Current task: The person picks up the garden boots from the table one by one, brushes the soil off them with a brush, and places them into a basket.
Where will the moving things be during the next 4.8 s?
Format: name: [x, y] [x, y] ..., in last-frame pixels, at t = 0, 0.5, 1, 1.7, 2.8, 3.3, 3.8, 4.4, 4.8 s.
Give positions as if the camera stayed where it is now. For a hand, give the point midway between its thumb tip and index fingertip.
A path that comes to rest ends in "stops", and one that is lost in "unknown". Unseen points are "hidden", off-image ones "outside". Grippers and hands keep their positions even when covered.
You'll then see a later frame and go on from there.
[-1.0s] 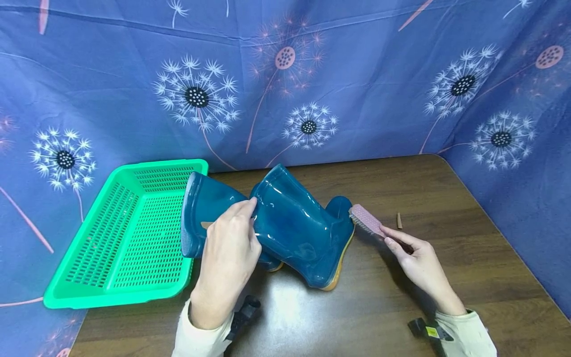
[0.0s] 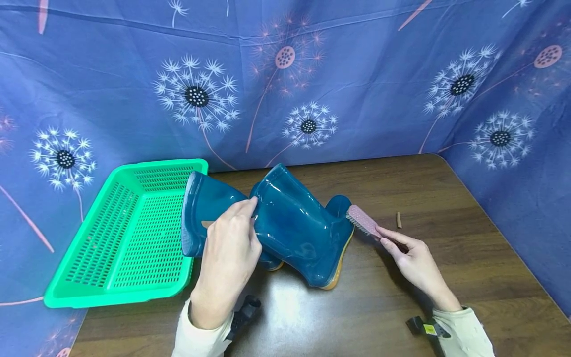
teal rubber boot: [306, 229] [307, 230] [308, 229] [321, 233] [322, 241] [323, 241] [324, 241] [327, 250] [336, 254]
pink scrub brush: [366, 223] [368, 223] [372, 222] [387, 214] stops
brown soil clump: [357, 217] [370, 230] [384, 245] stops
left hand: [260, 210] [261, 211] [263, 211] [306, 219] [313, 230] [314, 228] [313, 226] [324, 236] [341, 228]
right hand: [390, 233] [391, 233] [392, 234] [406, 227] stops

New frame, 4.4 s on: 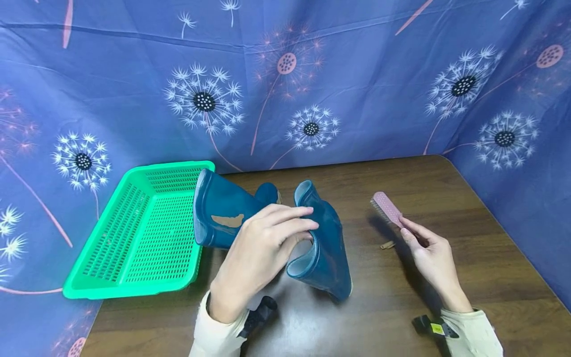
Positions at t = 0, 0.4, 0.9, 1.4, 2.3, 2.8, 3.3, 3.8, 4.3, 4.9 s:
teal rubber boot: [324, 245] [333, 249] [353, 244] [366, 237] [364, 215] [331, 227] [353, 223] [359, 213] [324, 227] [313, 230]
teal rubber boot: [232, 210] [232, 210] [232, 210] [232, 210] [232, 210] [232, 210] [232, 210] [232, 210] [232, 210] [205, 234]
pink scrub brush: [389, 211] [390, 211] [397, 209] [406, 206] [409, 205] [405, 206] [409, 206] [412, 206] [386, 206] [307, 224]
brown soil clump: hidden hidden [350, 237] [362, 231] [362, 199] [358, 197] [355, 196] [353, 194] [311, 219] hidden
left hand: [321, 232] [338, 225] [369, 211] [384, 198] [351, 157] [314, 172] [355, 163] [330, 165] [290, 206] [271, 221]
right hand: [410, 226] [410, 226] [418, 224] [425, 221] [430, 221] [426, 222] [432, 221] [433, 220] [408, 222] [323, 239]

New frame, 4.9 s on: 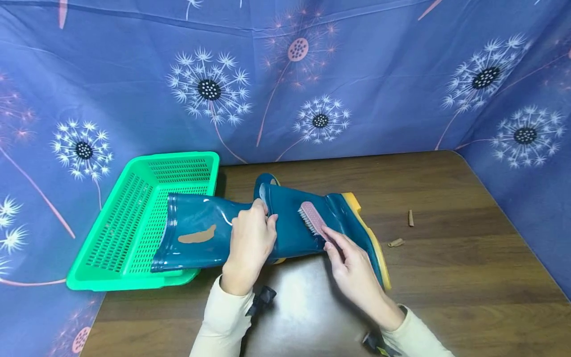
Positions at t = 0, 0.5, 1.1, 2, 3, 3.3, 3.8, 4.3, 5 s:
pink scrub brush: [315, 221] [311, 227] [314, 222] [328, 223] [321, 221] [338, 212] [326, 217] [328, 218] [336, 220]
brown soil clump: hidden hidden hidden [311, 220] [309, 217] [315, 215] hidden hidden [322, 215]
left hand: [278, 217] [274, 217] [278, 215] [279, 212] [278, 205] [282, 201] [294, 196] stops
right hand: [331, 237] [323, 244] [328, 241] [338, 238] [339, 236] [356, 226] [350, 233] stops

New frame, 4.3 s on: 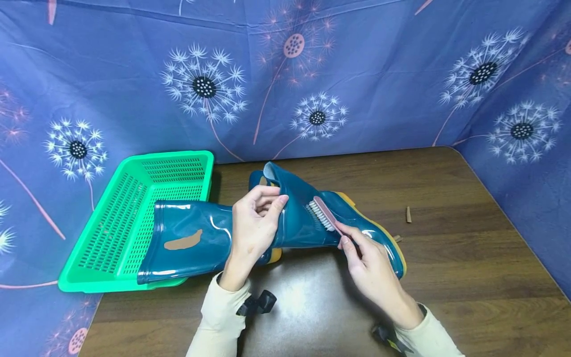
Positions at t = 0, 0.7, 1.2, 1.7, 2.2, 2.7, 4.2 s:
pink scrub brush: [326, 216] [333, 218] [332, 215] [336, 214] [332, 215] [334, 214] [356, 212]
right hand: [346, 231] [350, 230] [348, 230] [350, 231] [352, 231] [355, 231] [372, 225]

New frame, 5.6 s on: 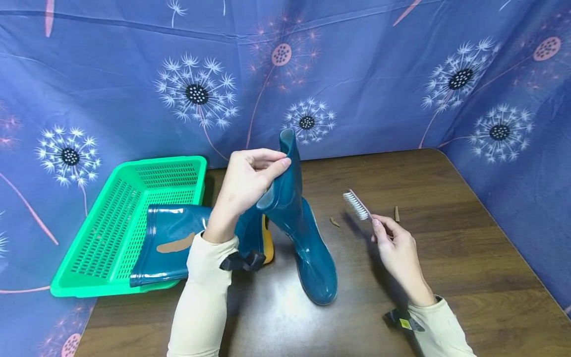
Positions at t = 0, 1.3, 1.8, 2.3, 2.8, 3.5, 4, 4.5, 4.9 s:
teal rubber boot: [302, 223] [311, 224] [311, 224] [317, 218] [326, 208] [304, 202] [298, 213] [295, 214] [291, 215]
pink scrub brush: [360, 207] [371, 209] [374, 209] [374, 208] [379, 207] [376, 209] [374, 209] stops
left hand: [292, 160] [313, 160] [315, 159] [320, 161] [325, 157] [294, 155] [296, 180] [290, 174] [279, 177]
right hand: [380, 221] [392, 223] [393, 223] [394, 223] [400, 222] [396, 223] [394, 224] stops

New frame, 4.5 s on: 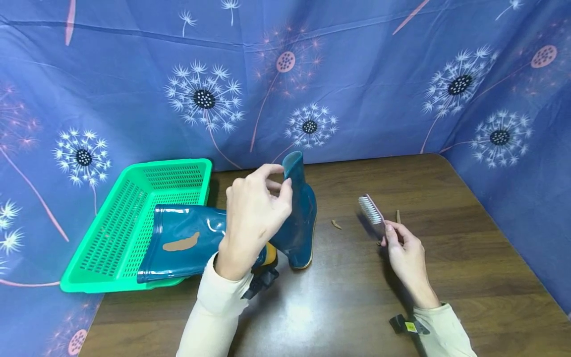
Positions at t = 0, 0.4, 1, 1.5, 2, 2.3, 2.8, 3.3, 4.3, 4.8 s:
teal rubber boot: [297, 213] [293, 214] [284, 214] [268, 211] [225, 209] [206, 207] [181, 207] [155, 201] [98, 194] [61, 195]
pink scrub brush: [373, 211] [371, 211] [364, 214] [344, 217] [332, 223] [323, 225] [316, 231] stops
left hand: [292, 175] [282, 177] [278, 172] [257, 161] [207, 149] [177, 150] [138, 149] [104, 141] [4, 131] outside
right hand: [392, 226] [391, 226] [384, 228] [365, 232] [352, 236] [344, 237] [338, 242] [336, 245] stops

